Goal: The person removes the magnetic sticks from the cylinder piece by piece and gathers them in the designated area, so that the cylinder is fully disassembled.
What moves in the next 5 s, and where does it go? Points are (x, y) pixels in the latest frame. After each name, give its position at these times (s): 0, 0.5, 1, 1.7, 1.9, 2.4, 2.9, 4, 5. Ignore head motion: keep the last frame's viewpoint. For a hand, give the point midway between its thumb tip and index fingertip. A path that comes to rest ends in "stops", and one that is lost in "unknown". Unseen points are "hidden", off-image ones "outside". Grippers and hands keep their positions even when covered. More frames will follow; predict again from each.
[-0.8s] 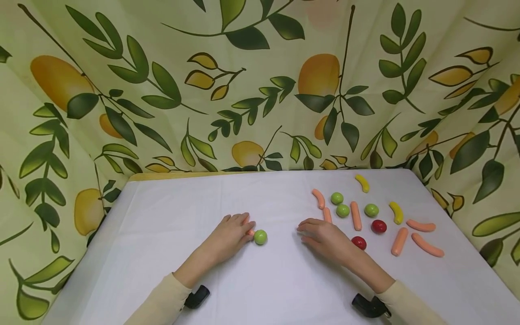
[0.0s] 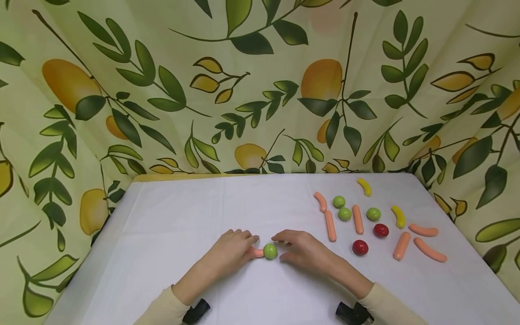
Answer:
green magnetic ball: (271, 251) (270, 251) (272, 247) (279, 238) (278, 240) (283, 243) (290, 241) (302, 235) (345, 215)
curved pink magnetic stick: (255, 252) (255, 252) (256, 251) (258, 249) (257, 249) (256, 250) (255, 247) (261, 237) (279, 222)
right hand: (279, 252) (270, 256) (272, 252) (279, 240) (280, 242) (284, 246) (291, 245) (304, 239) (350, 219)

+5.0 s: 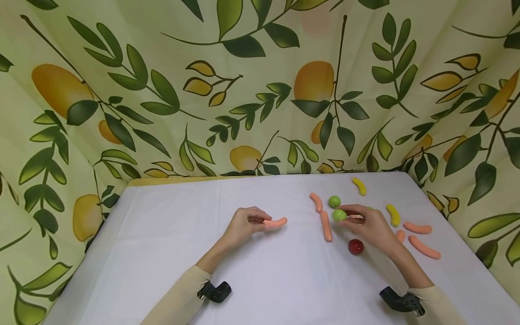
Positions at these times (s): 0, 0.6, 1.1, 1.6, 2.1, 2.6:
green magnetic ball: (340, 215) (369, 202) (385, 189) (388, 192) stops
curved pink magnetic stick: (275, 223) (285, 223) (288, 222) (296, 226) (299, 227) (302, 226)
left hand: (273, 225) (283, 225) (288, 224) (295, 227) (299, 228) (301, 229)
right hand: (344, 218) (373, 202) (389, 189) (395, 191) stops

